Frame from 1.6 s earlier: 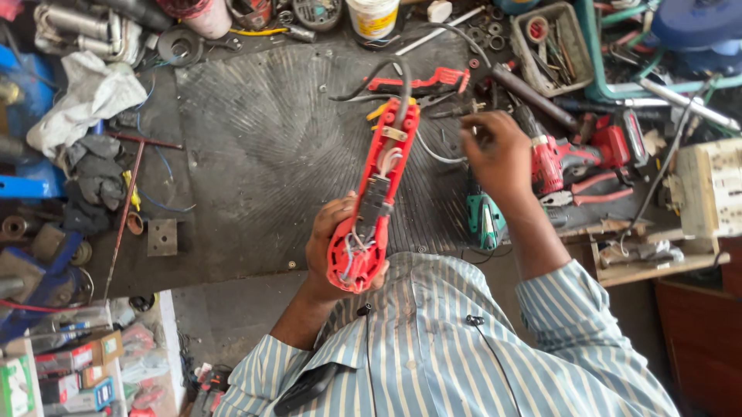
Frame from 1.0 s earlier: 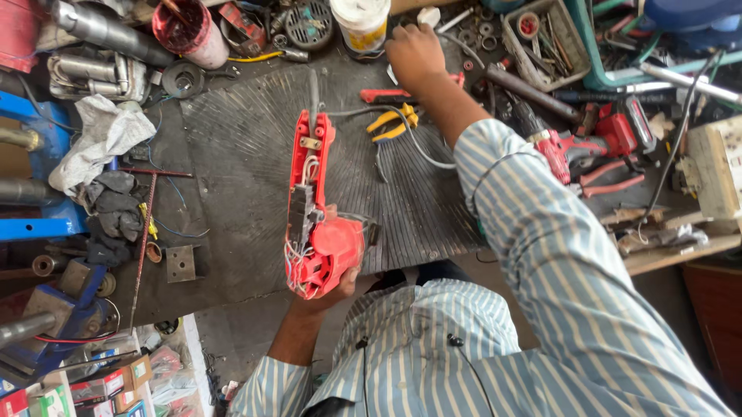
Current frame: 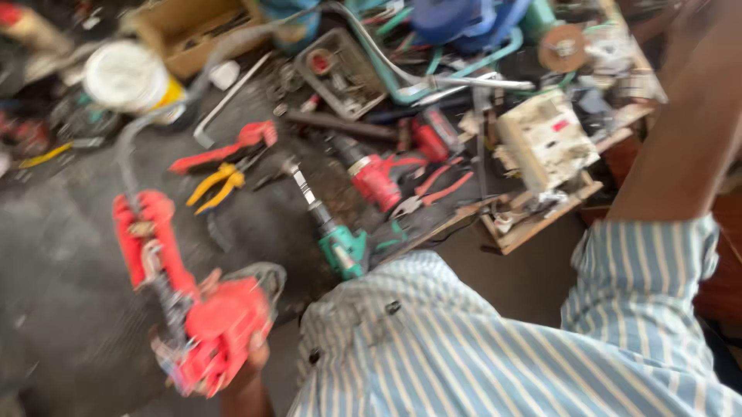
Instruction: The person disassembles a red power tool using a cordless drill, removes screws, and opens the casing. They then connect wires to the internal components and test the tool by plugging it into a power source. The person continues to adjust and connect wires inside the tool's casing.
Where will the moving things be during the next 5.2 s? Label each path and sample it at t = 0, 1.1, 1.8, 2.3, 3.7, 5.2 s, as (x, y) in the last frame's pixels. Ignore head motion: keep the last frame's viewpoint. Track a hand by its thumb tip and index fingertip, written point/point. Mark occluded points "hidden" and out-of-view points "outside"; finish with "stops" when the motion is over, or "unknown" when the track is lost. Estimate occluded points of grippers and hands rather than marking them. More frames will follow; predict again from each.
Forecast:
red corded hammer drill: (209, 315) (179, 278) (179, 285) stops
grey power cord: (313, 14) (347, 124) (346, 124) (348, 124) (345, 123) (351, 136)
left hand: (268, 328)/(234, 289) (222, 286)/(160, 251) (222, 288)/(163, 255) (224, 291)/(166, 259) stops
right hand: outside (557, 121)/(563, 117) (549, 122)/(558, 120) (542, 123)/(551, 124) (528, 116)/(533, 111) (535, 115)/(538, 111)

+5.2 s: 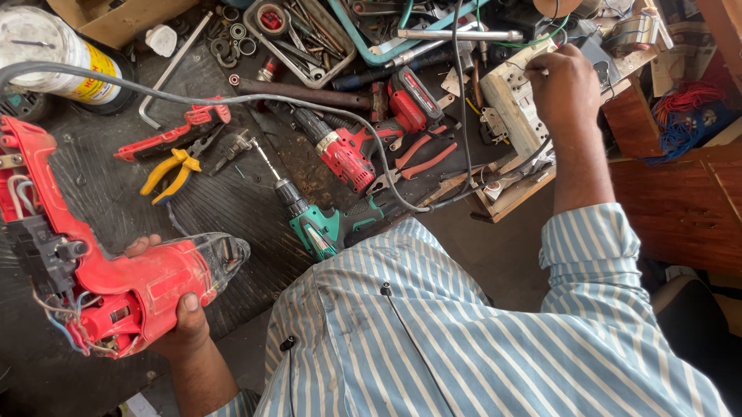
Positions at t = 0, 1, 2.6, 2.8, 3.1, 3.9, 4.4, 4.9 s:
red corded hammer drill: (134, 290) (139, 290) (275, 242) (273, 243) (270, 249) (260, 250) (263, 244) (287, 247)
grey power cord: (319, 107) (317, 109) hidden (395, 154) (395, 154) (298, 171) stops
left hand: (190, 292)/(121, 261) (198, 292)/(132, 258) (318, 261)/(250, 243) (319, 262)/(252, 240) (316, 263)/(247, 243) (314, 266)/(247, 240) (306, 263)/(231, 238) (333, 270)/(252, 240)

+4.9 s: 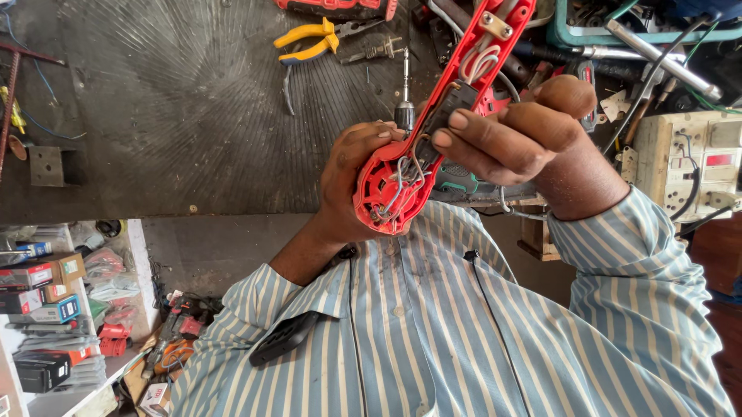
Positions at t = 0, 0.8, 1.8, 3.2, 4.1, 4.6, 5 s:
red corded hammer drill: (408, 162) (405, 160) (379, 157) (225, 132) (235, 129) (242, 126) (250, 133)
grey power cord: (511, 90) (511, 90) (511, 90) (519, 66) (455, 67) (396, 68) (462, 26)
left hand: (426, 209)/(386, 137) (416, 218)/(384, 135) (371, 209)/(365, 132) (226, 130)/(236, 102) unknown
right hand: (448, 133)/(430, 136) (439, 143)/(429, 123) (428, 131)/(426, 123) (681, 165)/(706, 157) unknown

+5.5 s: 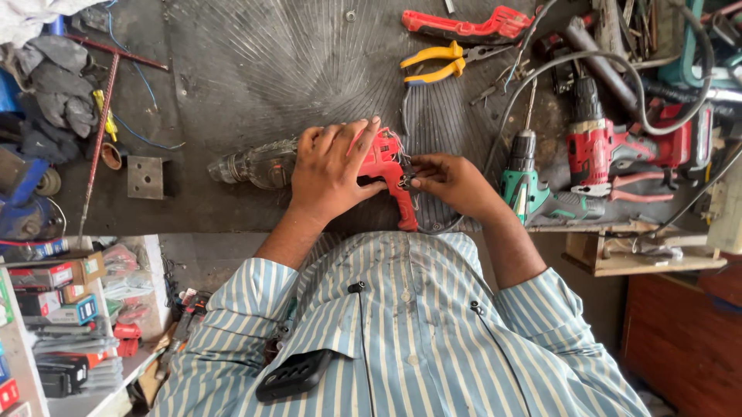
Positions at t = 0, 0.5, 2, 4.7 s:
red corded hammer drill: (369, 156) (352, 148) (378, 122) (365, 143)
left hand: (383, 185)/(374, 118) (349, 179)/(347, 111) (389, 125)/(352, 104) unknown
right hand: (417, 183)/(413, 163) (422, 169)/(415, 146) (479, 210)/(437, 154) (414, 185)/(414, 164)

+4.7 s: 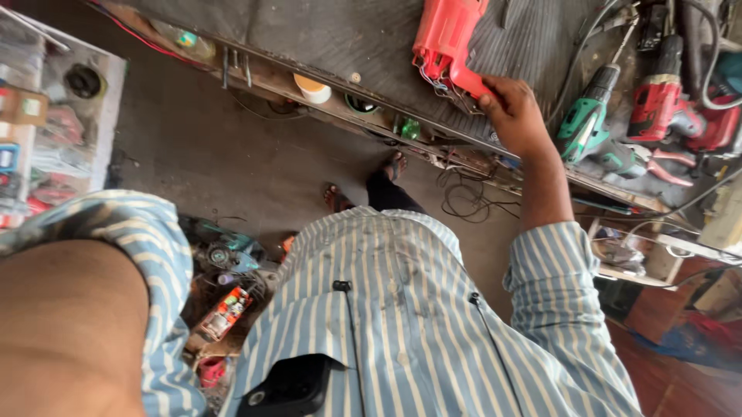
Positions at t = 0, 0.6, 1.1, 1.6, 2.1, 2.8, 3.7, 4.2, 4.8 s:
red corded hammer drill: (448, 32) (440, 28) (438, 20) (435, 21) (428, 9) stops
right hand: (479, 95)/(485, 75) (468, 102)/(475, 76) (463, 111)/(462, 85) (457, 115)/(453, 79) (441, 108)/(442, 66) (415, 112)/(438, 73) (420, 107)/(434, 77) (418, 107)/(432, 78) (447, 119)/(445, 80)

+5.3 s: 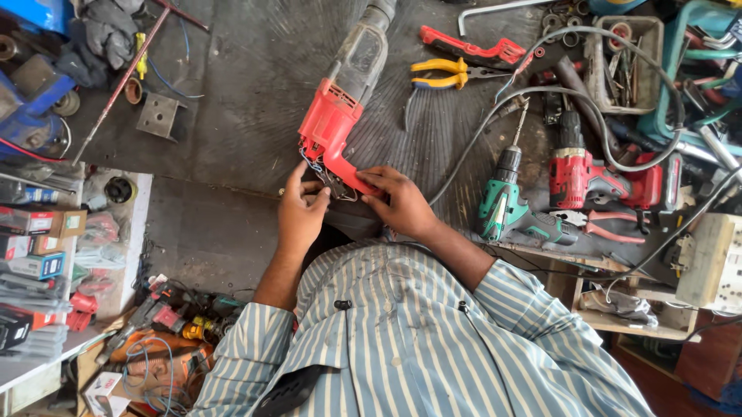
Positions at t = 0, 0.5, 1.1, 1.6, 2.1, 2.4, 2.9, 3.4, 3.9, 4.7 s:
red and black wire: (46, 158) (102, 179) (69, 181) (129, 227) (277, 314) (324, 314) (300, 321) (405, 322) (462, 284) (476, 292)
left hand: (331, 190)/(310, 160) (148, 170)/(133, 158) outside (85, 230)/(103, 219) (223, 284)/(223, 276) (123, 281)/(137, 275) outside outside (161, 257)/(157, 258) (230, 290)/(226, 285)
right hand: (369, 200)/(362, 174) (375, 193)/(370, 167) (381, 211)/(394, 190) (332, 269)/(327, 255) (418, 353)/(395, 373) (574, 374)/(555, 394) outside outside outside outside

